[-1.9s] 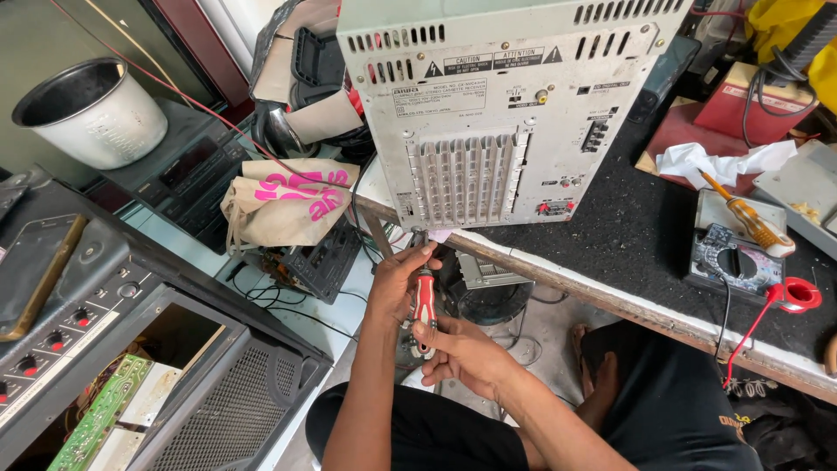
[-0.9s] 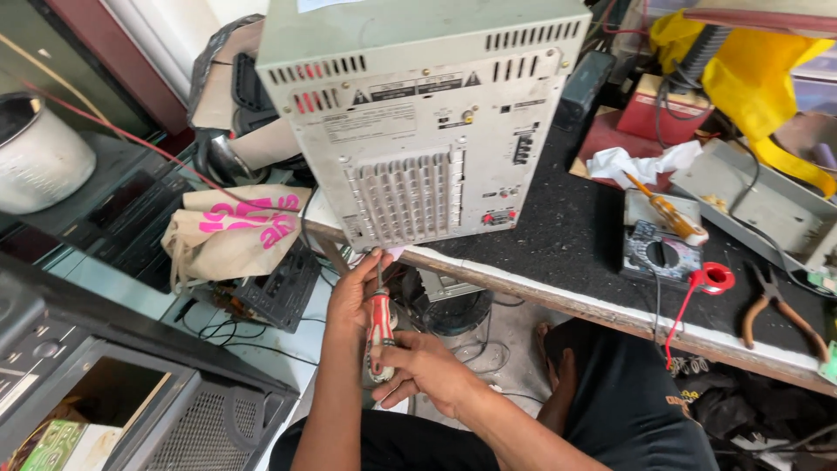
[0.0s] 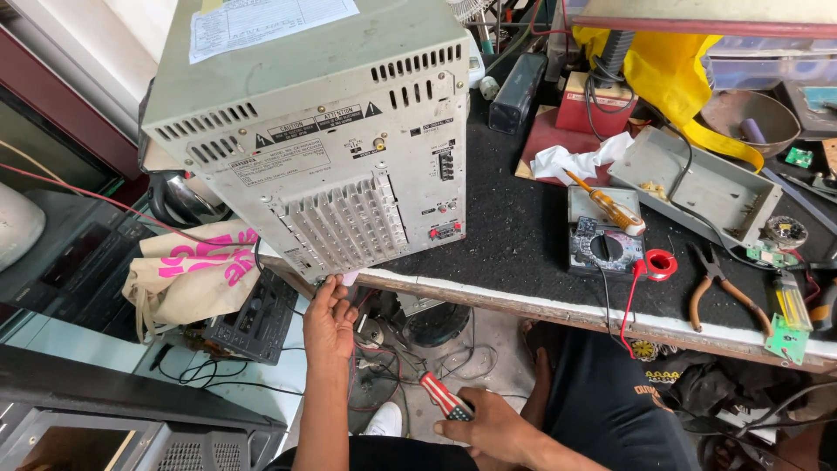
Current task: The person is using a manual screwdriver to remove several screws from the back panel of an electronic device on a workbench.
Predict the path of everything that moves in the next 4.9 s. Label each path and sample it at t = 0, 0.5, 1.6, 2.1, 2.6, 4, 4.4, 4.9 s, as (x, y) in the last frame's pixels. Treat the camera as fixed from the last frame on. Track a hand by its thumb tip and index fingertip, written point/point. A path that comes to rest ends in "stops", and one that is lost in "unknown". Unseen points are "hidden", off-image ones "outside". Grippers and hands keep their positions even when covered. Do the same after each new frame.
screwdriver with stars-and-stripes handle: (439, 392) (479, 406) hidden (500, 383) (505, 252) (484, 168) (472, 162) (496, 146)
left hand: (332, 278)/(340, 278) (333, 283)/(343, 284) (741, 201)/(731, 200) (542, 240)/(550, 229) (384, 126)/(340, 64) (385, 99)/(347, 15) (386, 98)/(348, 15) (396, 98)/(357, 15)
right hand: (434, 425)/(451, 422) (476, 430)/(495, 434) unknown

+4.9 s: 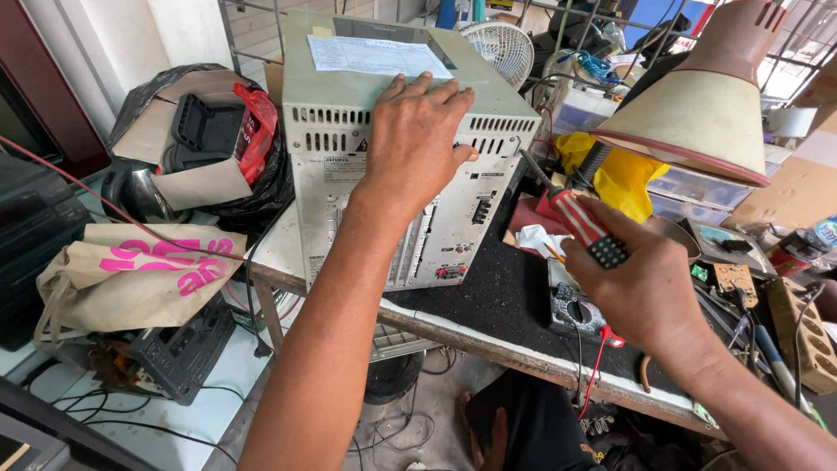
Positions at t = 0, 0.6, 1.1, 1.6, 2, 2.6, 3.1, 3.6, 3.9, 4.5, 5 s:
screwdriver with stars-and-stripes handle: (573, 213) (586, 217) (581, 222) (594, 220) (590, 230) (582, 228) (594, 226) (590, 227) (586, 225) (589, 231) (612, 265)
left hand: (475, 160)/(471, 93) (521, 190)/(523, 174) (580, 191)/(576, 210) (565, 204)/(581, 184) (565, 218)/(569, 186) (566, 217)/(566, 181) (574, 227)/(578, 184) (564, 208)/(569, 184) (551, 189)/(564, 173) (528, 157)/(531, 159) (505, 203)/(511, 203)
right hand: (569, 248)/(579, 204) (575, 254)/(620, 223) (614, 286)/(574, 271) (612, 283)/(627, 231) (594, 288)/(644, 231) (586, 288)/(631, 248) (591, 291)/(647, 237) (616, 290)/(623, 249) (608, 281)/(617, 245) (628, 284)/(605, 279) (643, 315)/(650, 289)

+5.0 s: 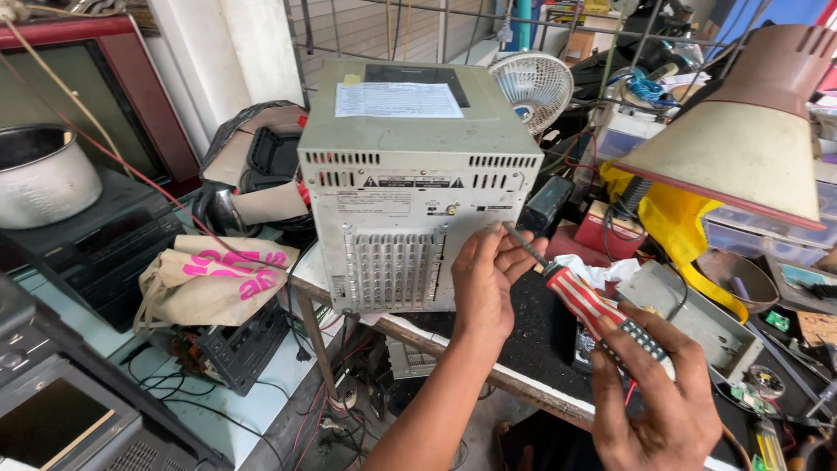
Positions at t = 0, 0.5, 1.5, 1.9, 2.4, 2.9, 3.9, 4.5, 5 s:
screwdriver with stars-and-stripes handle: (575, 296) (377, 315) (304, 252) (303, 249) (285, 247) (295, 237) (302, 242) (272, 250) (293, 253)
left hand: (499, 228)/(508, 229) (369, 325)/(375, 310) (293, 194)/(306, 179) (293, 191)/(310, 182) (293, 189)/(312, 188) (311, 190)/(321, 186) (301, 191)/(309, 212) (302, 198)/(290, 182) (321, 240)/(292, 221)
right hand: (603, 348)/(610, 322) (391, 383)/(401, 357) (298, 320)/(252, 312) (272, 319)/(248, 295) (258, 313)/(216, 293) (238, 309)/(193, 291) (289, 278)/(298, 272) (221, 329)/(186, 316) (239, 357)/(203, 352)

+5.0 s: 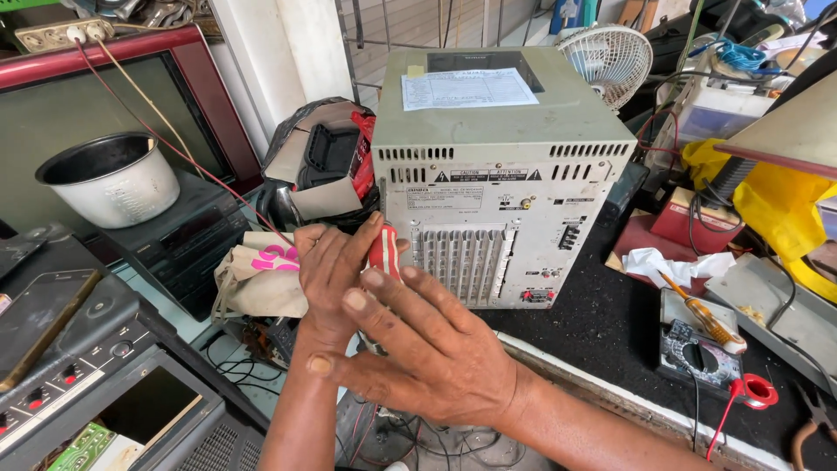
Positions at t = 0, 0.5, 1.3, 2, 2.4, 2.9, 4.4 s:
screwdriver with stars-and-stripes handle: (385, 254) (394, 252) (390, 254) (373, 272) (366, 269) (367, 271) (458, 334)
left hand: (404, 238)/(379, 220) (419, 247)/(392, 223) (408, 232)/(385, 215) (373, 191)/(368, 181) (376, 191)/(363, 183) (387, 188)/(369, 185) (388, 186)/(374, 195)
right hand: (339, 360)/(312, 358) (363, 331)/(354, 322) (378, 365)/(341, 335) (344, 337)/(332, 343) (342, 344)/(334, 347) (333, 348)/(322, 354) (421, 455)/(465, 390)

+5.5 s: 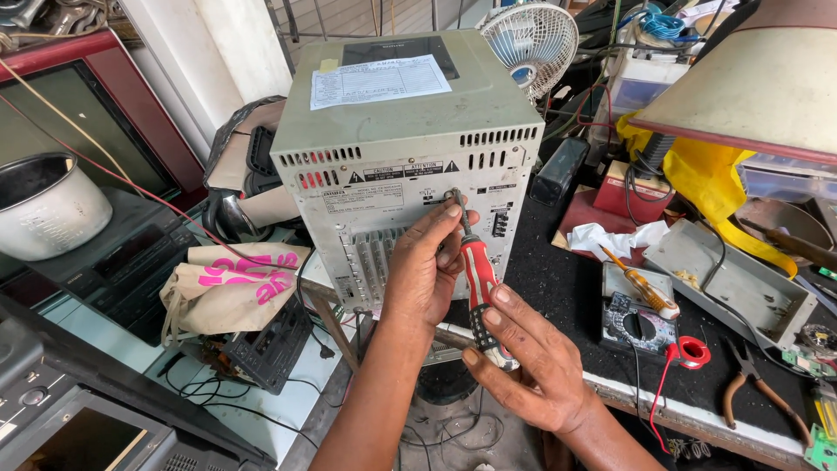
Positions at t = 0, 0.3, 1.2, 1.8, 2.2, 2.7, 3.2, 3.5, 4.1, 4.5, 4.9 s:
screwdriver with stars-and-stripes handle: (477, 275) (479, 272) (473, 255) (459, 253) (460, 270) (471, 273) (461, 271) (460, 272) (472, 275) stops
left hand: (459, 210)/(462, 201) (459, 211)/(463, 201) (449, 190)/(465, 192) (463, 200)/(481, 208) (459, 198)/(482, 203) (457, 200)/(487, 207) (455, 198)/(493, 202) (453, 195)/(483, 209) (462, 194)/(476, 205) (465, 184)/(472, 185) (469, 186)/(469, 188)
right hand: (468, 352)/(473, 352) (469, 350)/(474, 349) (495, 344)/(463, 313) (464, 360)/(429, 322) (428, 350)/(451, 319) (439, 336)/(451, 327) (437, 345)/(446, 346) (435, 342)/(450, 331) (449, 341)/(451, 340) (465, 345)/(443, 349) (457, 360)/(442, 354)

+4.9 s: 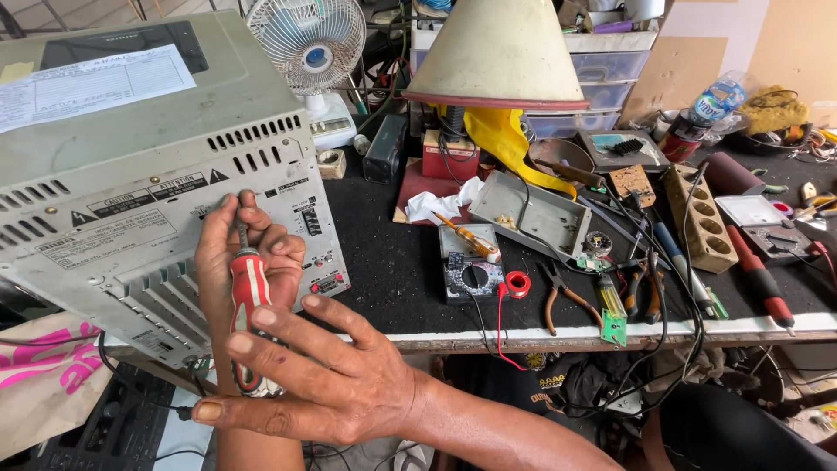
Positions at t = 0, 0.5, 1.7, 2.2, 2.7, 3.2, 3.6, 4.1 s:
screwdriver with stars-and-stripes handle: (250, 294) (256, 298) (400, 267) (422, 257) stops
right hand: (240, 402)/(205, 408) (254, 392)/(221, 404) (416, 299)/(398, 296) (421, 292)/(414, 286) (419, 297)/(411, 291) stops

